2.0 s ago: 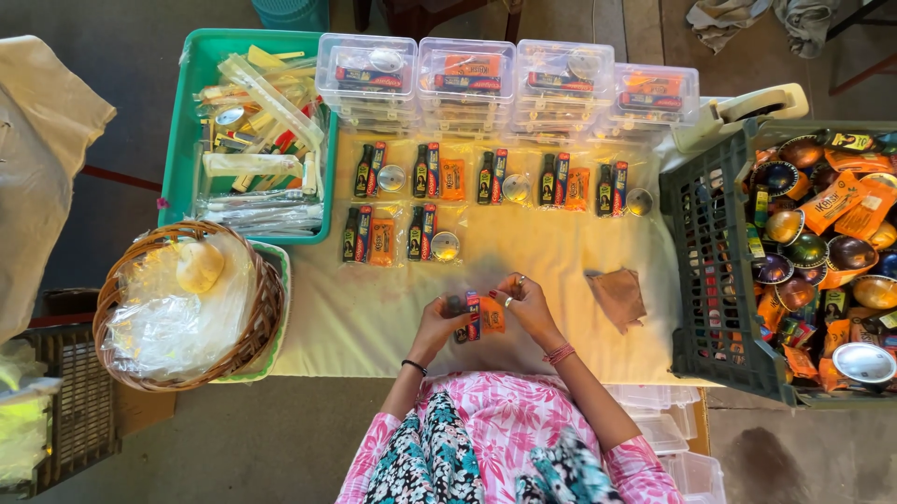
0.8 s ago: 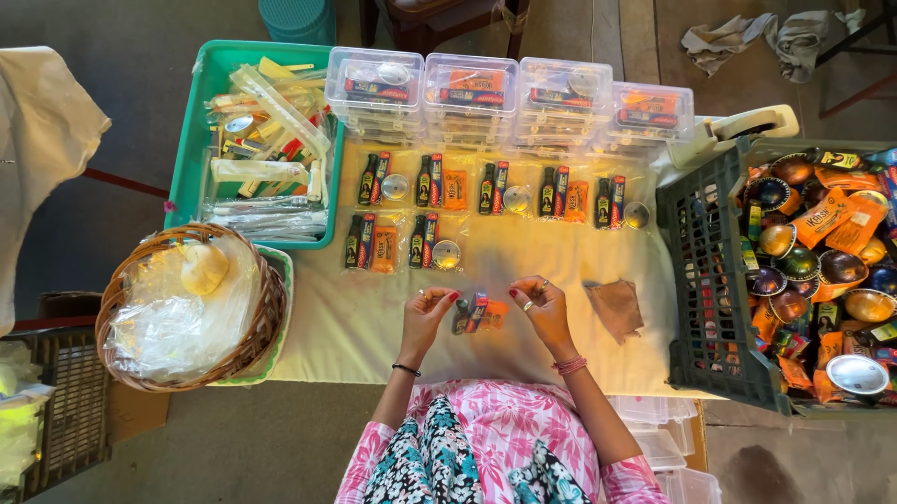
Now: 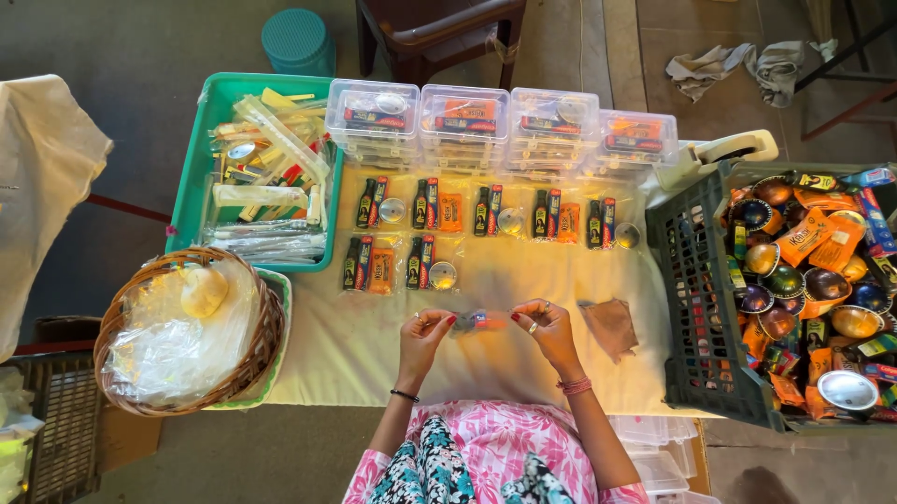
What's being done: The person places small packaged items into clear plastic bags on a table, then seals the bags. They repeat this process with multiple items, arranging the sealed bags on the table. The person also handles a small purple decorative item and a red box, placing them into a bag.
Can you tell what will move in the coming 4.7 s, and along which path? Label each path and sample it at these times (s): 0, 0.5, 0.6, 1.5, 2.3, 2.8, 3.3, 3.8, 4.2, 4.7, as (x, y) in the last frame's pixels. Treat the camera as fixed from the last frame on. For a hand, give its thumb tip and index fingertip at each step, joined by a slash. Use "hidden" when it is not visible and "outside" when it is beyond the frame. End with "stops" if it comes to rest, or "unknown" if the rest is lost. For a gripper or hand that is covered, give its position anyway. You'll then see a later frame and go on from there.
clear plastic bag with bottle, red box and orange packet: (479, 321) (477, 323) (477, 324) (472, 322) (480, 352) (490, 342) (507, 291) (500, 277) (499, 276) (500, 259)
left hand: (448, 320)/(450, 316) (440, 314)/(443, 308) (438, 312)/(434, 306) (442, 319)/(442, 310) (458, 316)/(452, 320) (443, 318)/(436, 332) stops
right hand: (516, 317)/(516, 313) (515, 313)/(515, 311) (514, 314)/(515, 306) (506, 320)/(499, 309) (508, 323)/(509, 322) (526, 314)/(527, 314) (538, 260)/(533, 259) (538, 256)/(548, 249) (484, 305)/(511, 259) (492, 304)/(516, 261)

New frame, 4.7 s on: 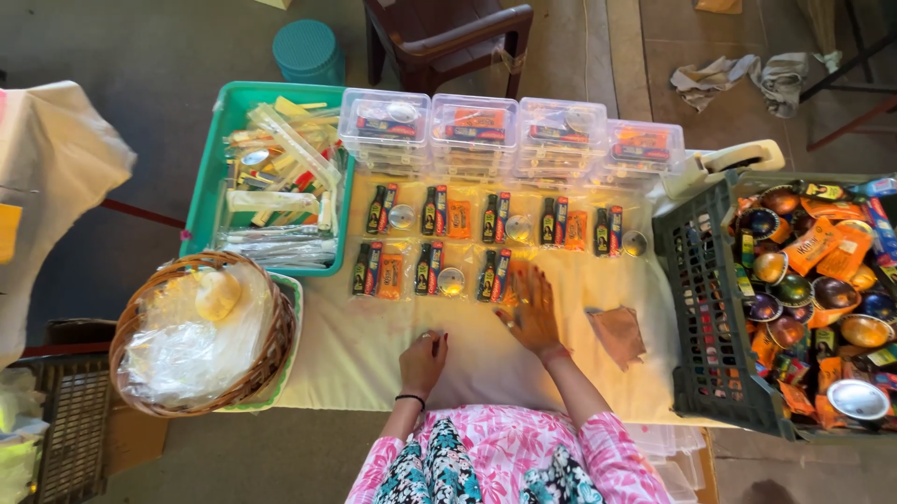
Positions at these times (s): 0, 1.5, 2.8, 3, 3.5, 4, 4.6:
small dark green bottle with yellow label: hidden hidden (731, 264) (747, 266) (488, 346) (491, 333) (463, 344)
purple dome-shaped capsule: (762, 307) (762, 307) (762, 307) (762, 307) (762, 307) (762, 307) (748, 281)
left hand: (445, 336)/(437, 344) (415, 332)/(421, 329) (430, 329)/(423, 330) (425, 327)/(419, 328) (422, 327)/(422, 328) (453, 336)/(460, 332) (462, 331)/(477, 336)
right hand: (495, 309)/(519, 267) (518, 360)/(536, 332) (718, 273)/(745, 261) (739, 274)/(762, 266) (497, 352)/(499, 342) (506, 330)/(492, 342) (727, 261)/(752, 256)

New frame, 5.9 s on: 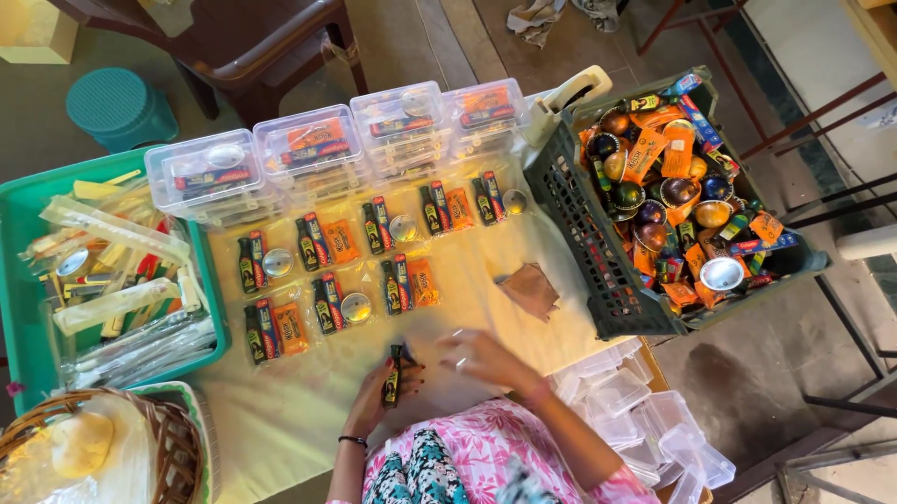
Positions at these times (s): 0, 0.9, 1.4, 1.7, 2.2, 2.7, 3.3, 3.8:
small dark green bottle with yellow label: (392, 377) (397, 387) (406, 368) (412, 367) (335, 375) (427, 379) (422, 368) (413, 393)
purple dome-shaped capsule: hidden (410, 364) (420, 360) (429, 363) (361, 374) stops
small red and blue box: (747, 248) (698, 276) (444, 409) (427, 425) (355, 443) stops
small brown cloth: (528, 290) (528, 290) (528, 290) (528, 290) (528, 290) (529, 296) (422, 349) (399, 363)
left hand: (388, 360)/(409, 362) (393, 370)/(418, 374) (418, 370)/(412, 359) (420, 368)/(412, 358) (352, 377)/(331, 368) (421, 380)/(430, 373) (427, 379)/(427, 376) (397, 371)/(415, 389)
right hand: (446, 366)/(439, 346) (704, 268)/(712, 260) (454, 359)/(450, 346) (441, 366)/(438, 346) (390, 374)/(386, 358) (527, 316)/(536, 294) (436, 371)/(424, 351) (409, 386)/(396, 374)

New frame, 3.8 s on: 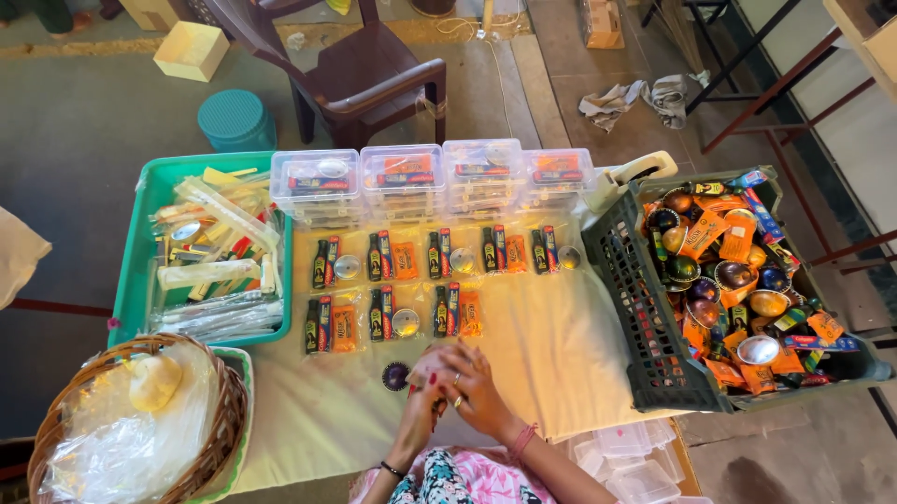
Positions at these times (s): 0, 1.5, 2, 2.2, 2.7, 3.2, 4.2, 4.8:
small dark green bottle with yellow label: (440, 402) (443, 364) (437, 368) (441, 379) (440, 374) (443, 379) (443, 385) (433, 380)
small brown cloth: (437, 364) (472, 355) (433, 375) (440, 360) (431, 375) (438, 371) (452, 357) (431, 369)
left hand: (430, 377)/(442, 399) (438, 371)/(445, 373) (414, 363)/(443, 385) (417, 365)/(434, 402) (411, 367)/(435, 399) (415, 366)/(439, 398) (432, 377)/(442, 394) (425, 377)/(439, 381)
right hand: (443, 388)/(433, 374) (484, 351)/(477, 342) (448, 389)/(436, 377) (451, 381)/(438, 370) (436, 385)/(425, 380) (446, 391)/(434, 379) (451, 366)/(440, 355) (450, 380)/(440, 365)

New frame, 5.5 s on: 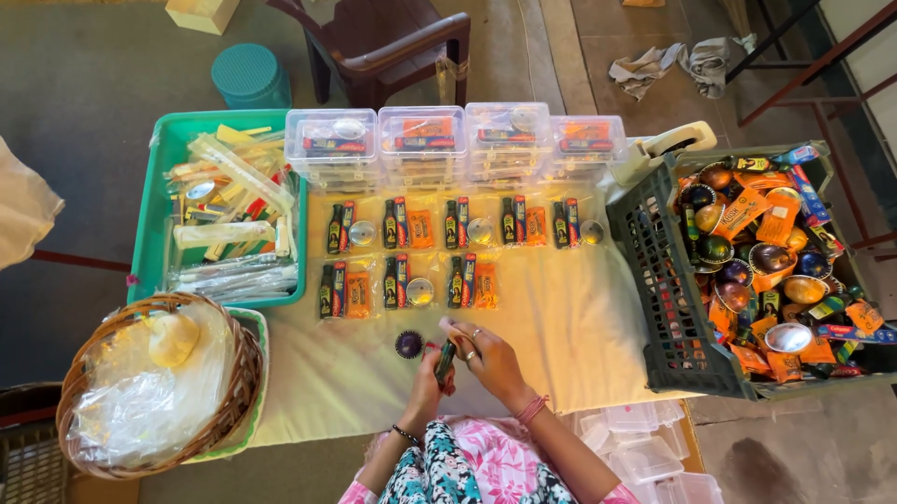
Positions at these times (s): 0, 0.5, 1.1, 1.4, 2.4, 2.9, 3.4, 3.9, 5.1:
small dark green bottle with yellow label: (444, 361) (443, 343) (441, 337) (434, 334) (445, 318) (443, 317) (445, 324) (444, 333) (448, 332)
small brown cloth: (453, 330) (441, 336) (441, 360) (431, 347) (447, 338) (447, 345) (452, 323) (448, 323) (453, 316)
left hand: (435, 350)/(447, 363) (416, 332)/(442, 350) (425, 330)/(453, 321) (416, 324)/(449, 313) (435, 312)/(457, 311) (428, 311)/(452, 293) (429, 313)/(448, 297) stops
right hand: (460, 345)/(450, 329) (455, 348)/(439, 329) (442, 368)/(432, 353) (445, 357)/(434, 338) (456, 364)/(449, 337) (460, 365)/(445, 342) (458, 358)/(452, 329) (456, 354)/(449, 328) (460, 342)/(455, 314)

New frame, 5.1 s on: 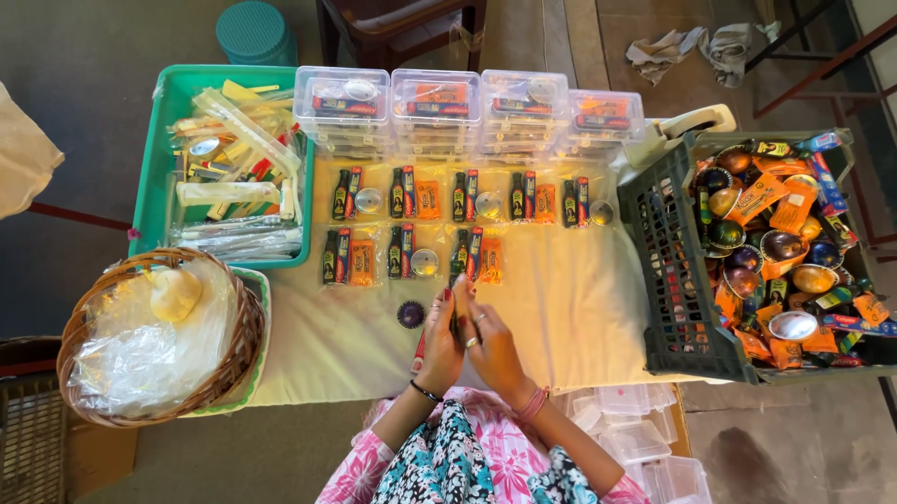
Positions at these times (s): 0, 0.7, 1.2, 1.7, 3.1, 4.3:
small brown cloth: (462, 295) (450, 300) (455, 300) (457, 299) (497, 289) (483, 313)
left hand: (441, 294)/(456, 281) (442, 293)/(452, 273) (434, 294)/(458, 284) (441, 294)/(467, 287) (464, 302)/(479, 319) (444, 302)/(453, 311)
right hand: (468, 322)/(465, 293) (462, 322)/(468, 304) (463, 322)/(467, 306) (465, 320)/(469, 303) (510, 292)/(504, 295) (475, 328)/(480, 317)

